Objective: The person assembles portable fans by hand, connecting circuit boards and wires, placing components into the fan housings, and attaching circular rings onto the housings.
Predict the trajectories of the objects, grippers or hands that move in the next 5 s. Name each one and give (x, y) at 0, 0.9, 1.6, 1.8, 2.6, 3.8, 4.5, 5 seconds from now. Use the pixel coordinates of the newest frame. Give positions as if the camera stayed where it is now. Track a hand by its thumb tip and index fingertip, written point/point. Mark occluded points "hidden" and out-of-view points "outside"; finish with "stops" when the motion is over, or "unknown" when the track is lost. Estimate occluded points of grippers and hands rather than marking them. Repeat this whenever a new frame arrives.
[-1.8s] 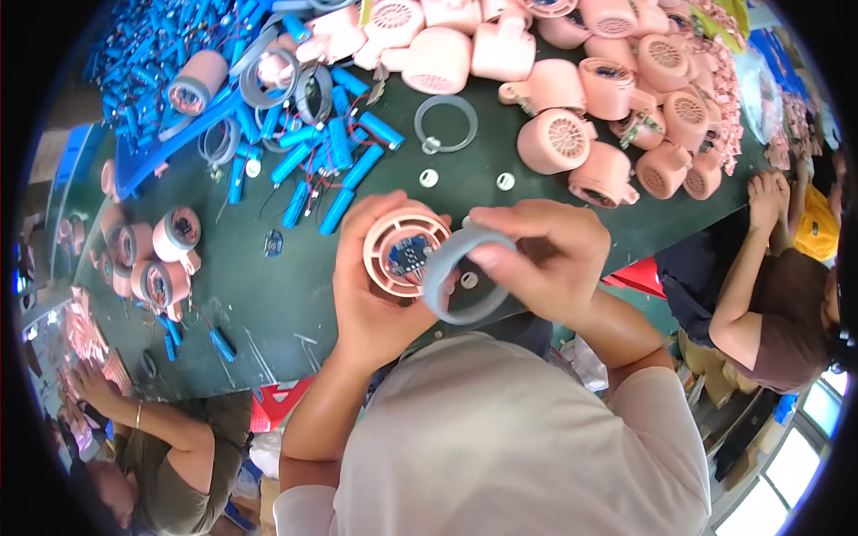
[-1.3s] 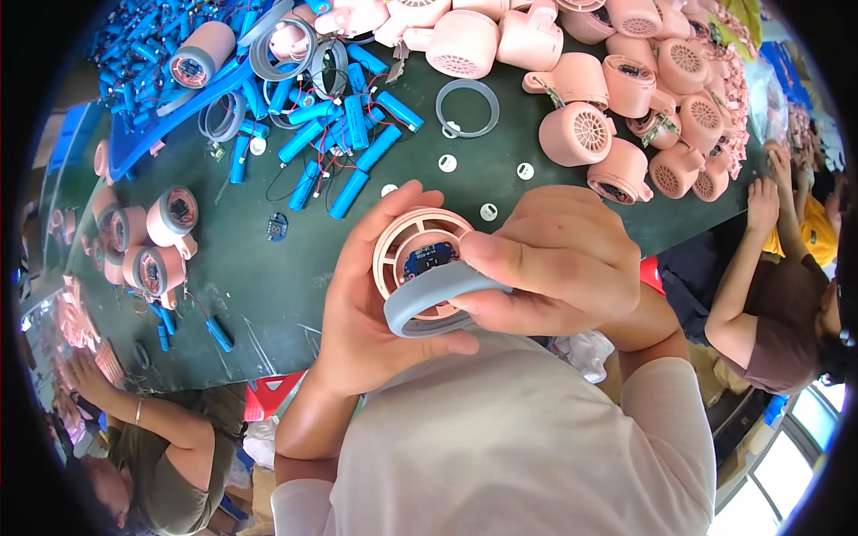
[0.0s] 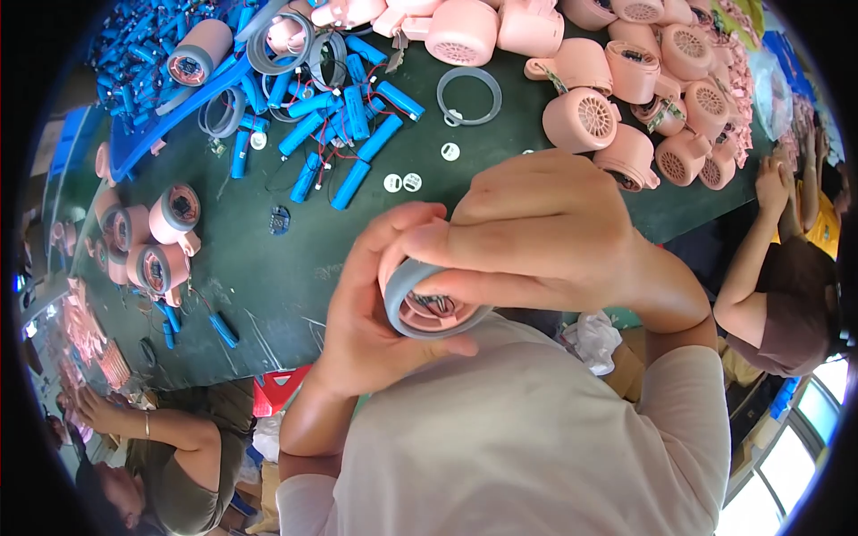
pink fan housing: (429, 281) (436, 204) (429, 178) (441, 166) (470, 175) (205, 253) stops
gray plastic ring: (437, 295) (436, 202) (417, 166) (205, 236) stops
blue battery with wire: hidden hidden hidden hidden hidden hidden (570, 133) (527, 207)
left hand: (476, 355)/(423, 206) (428, 296)/(389, 213) (403, 263)/(400, 248) (420, 237)/(429, 206) (429, 229)/(431, 206) (303, 197)/(292, 167) (474, 149)/(492, 108) (423, 184)/(420, 160)
right hand: (443, 286)/(418, 236) (377, 52)/(377, 41) (465, 257)/(467, 243) (476, 231)/(468, 214) (467, 230)/(472, 214) (532, 117)/(534, 103) (623, 173)/(606, 158) (501, 171)/(494, 136)

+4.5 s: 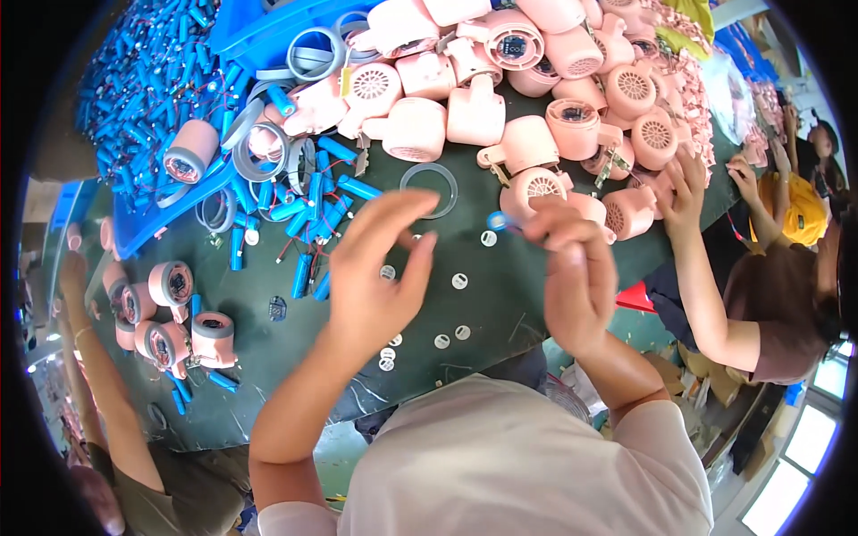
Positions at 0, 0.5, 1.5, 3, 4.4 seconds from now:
pink fan housing: hidden (440, 279) hidden (399, 277) (353, 295)
gray plastic ring: hidden hidden hidden (418, 307) (352, 296)
blue battery with wire: (501, 222) (472, 295) hidden hidden (403, 335)
left hand: (427, 241)/(436, 204) (385, 282)/(380, 261) (359, 345)/(358, 318) (454, 356)/(370, 219) (400, 339)/(340, 229)
right hand: (560, 243)/(542, 234) (451, 260)/(439, 232) (396, 344)/(372, 316) (420, 296)/(433, 258) (438, 275)/(403, 208)

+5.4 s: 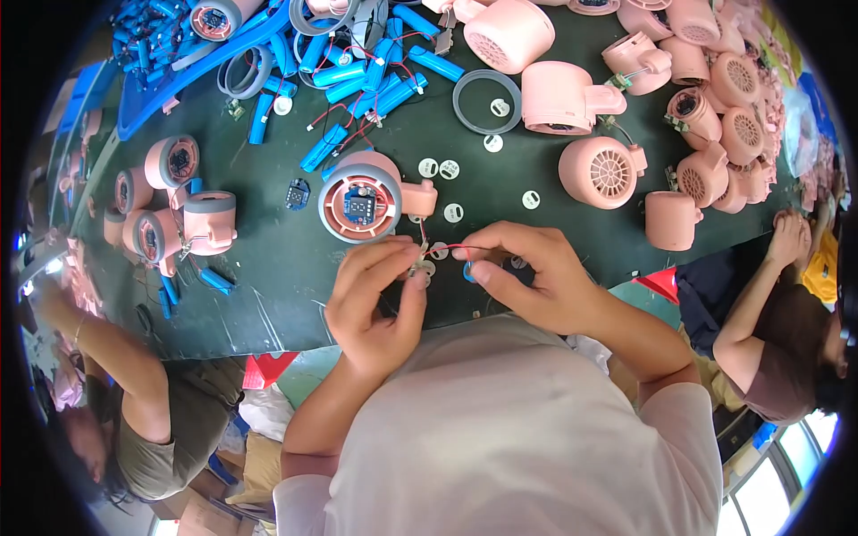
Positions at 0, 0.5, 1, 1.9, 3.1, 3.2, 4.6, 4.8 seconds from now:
blue battery with wire: (471, 272) (490, 283) hidden hidden (556, 230) stops
left hand: (416, 272)/(413, 250) (398, 288)/(395, 258) (431, 300)/(427, 276) (412, 274)/(412, 258) (320, 259)/(323, 240) (321, 259)/(323, 240) (404, 264)/(397, 240) (403, 266)/(398, 242)
right hand: (472, 283)/(459, 253) (467, 307)/(449, 273) (451, 289)/(445, 284) (437, 277)/(429, 274) (405, 90)/(402, 81) (401, 91)/(400, 81) (431, 266)/(428, 252) (428, 275)/(431, 259)

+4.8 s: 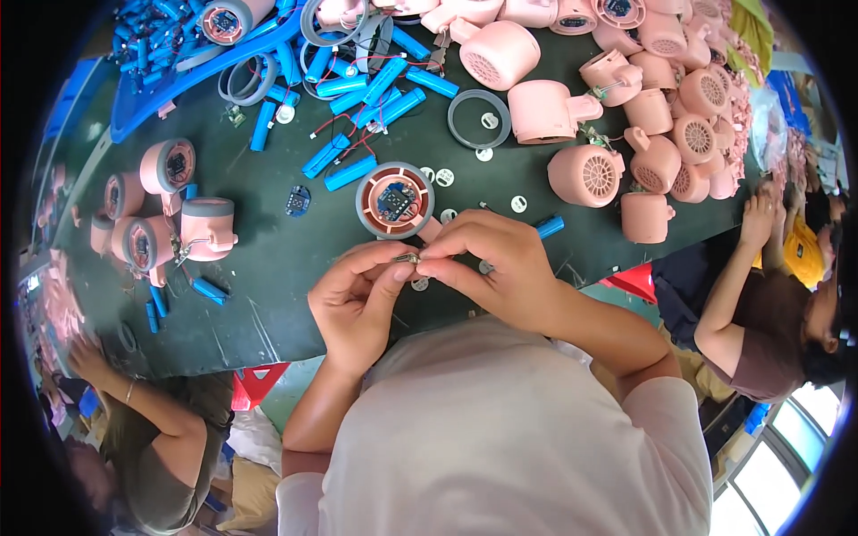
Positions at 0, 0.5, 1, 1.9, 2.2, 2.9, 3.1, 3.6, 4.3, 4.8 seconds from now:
blue battery with wire: (546, 229) (546, 229) (546, 229) (505, 241) (435, 253) (399, 266) (367, 260) (226, 270) (308, 246) hidden
left hand: (402, 268)/(397, 245) (404, 269)/(405, 251) (396, 265)/(391, 253) (454, 271)/(419, 209) (427, 262)/(436, 229) (406, 277)/(401, 243) (354, 259)/(364, 235) (213, 275)/(222, 247) (257, 262)/(279, 208) (222, 217)/(216, 179)
right hand: (427, 275)/(431, 259) (428, 270)/(427, 256) (422, 274)/(403, 256) (489, 235)/(499, 197) (475, 251)/(464, 211) (472, 276)/(467, 273) (479, 263)/(467, 262) (576, 273)/(567, 268) (362, 316)/(333, 225) unknown

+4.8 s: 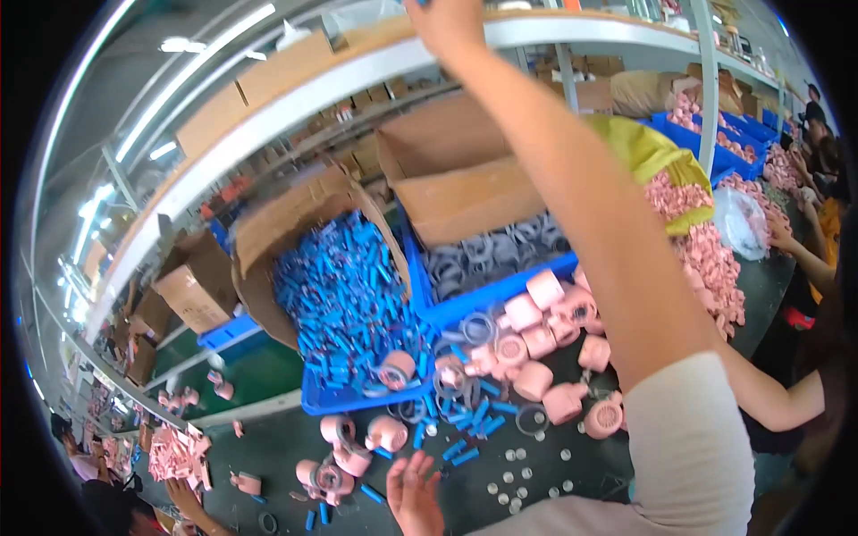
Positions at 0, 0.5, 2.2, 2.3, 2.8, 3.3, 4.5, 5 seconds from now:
pink fan housing: (563, 403) (563, 403) (488, 468) (500, 472) (493, 478) (489, 481) (510, 453) (501, 454)
blue battery with wire: hidden hidden (548, 469) (538, 461) (551, 450) (563, 439) hidden (536, 470)
left hand: (402, 468)/(395, 452) (451, 505)/(447, 493) (517, 488)/(495, 456) (522, 498)/(489, 465) (464, 499)/(461, 482) (457, 520)/(445, 506) (523, 481)/(511, 462) (514, 494)/(503, 477)
right hand: outside (595, 408)/(586, 395) (539, 461)/(530, 447) (540, 445)/(531, 439) (545, 453)/(529, 438) (551, 474)/(547, 439) (544, 474)/(540, 464) (524, 492)/(520, 481)

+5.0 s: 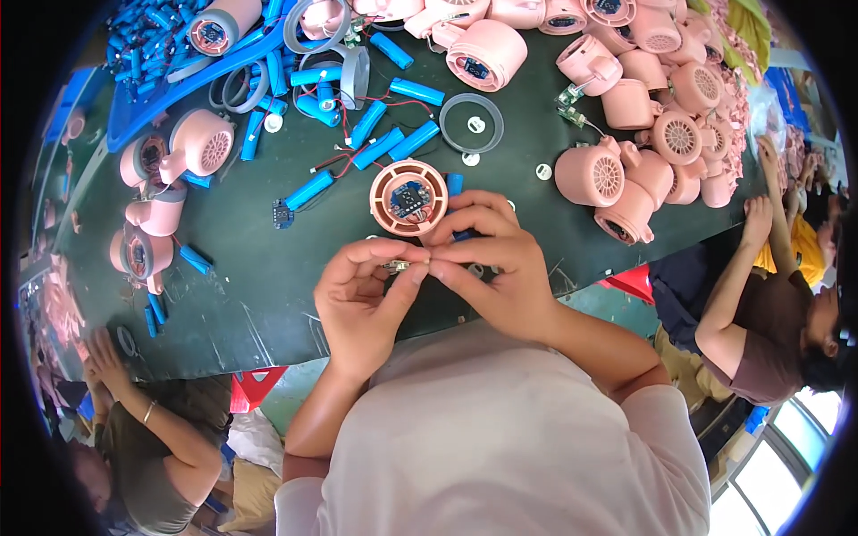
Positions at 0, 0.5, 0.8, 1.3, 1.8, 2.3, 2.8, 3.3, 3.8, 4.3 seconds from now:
pink fan housing: (409, 198) (409, 198) (409, 198) (409, 198) (422, 210) (421, 212) (423, 212) (419, 214) (423, 212) (397, 246)
gray plastic ring: (472, 123) (472, 123) (472, 123) (473, 113) (422, 235) (426, 228) (424, 223) (420, 219) (423, 214) (430, 268)
blue battery with wire: (463, 236) (440, 241) (425, 245) (401, 250) hidden hidden hidden hidden hidden hidden
left hand: (417, 273)/(401, 237) (393, 260)/(393, 240) (388, 256)/(388, 243) (387, 260)/(354, 173) (447, 256)/(409, 172) (453, 268)/(414, 172) (451, 270)/(413, 172) (451, 261)/(397, 158) (451, 251)/(412, 165) (451, 299)/(391, 193)
right hand: (435, 272)/(431, 252) (429, 256)/(418, 249) (415, 279)/(403, 263) (477, 153)/(469, 112) (423, 227)/(415, 189) (426, 226)/(419, 190) (426, 217)/(418, 185) (399, 188)/(411, 176) (404, 145)/(422, 152) (415, 201)/(395, 189)

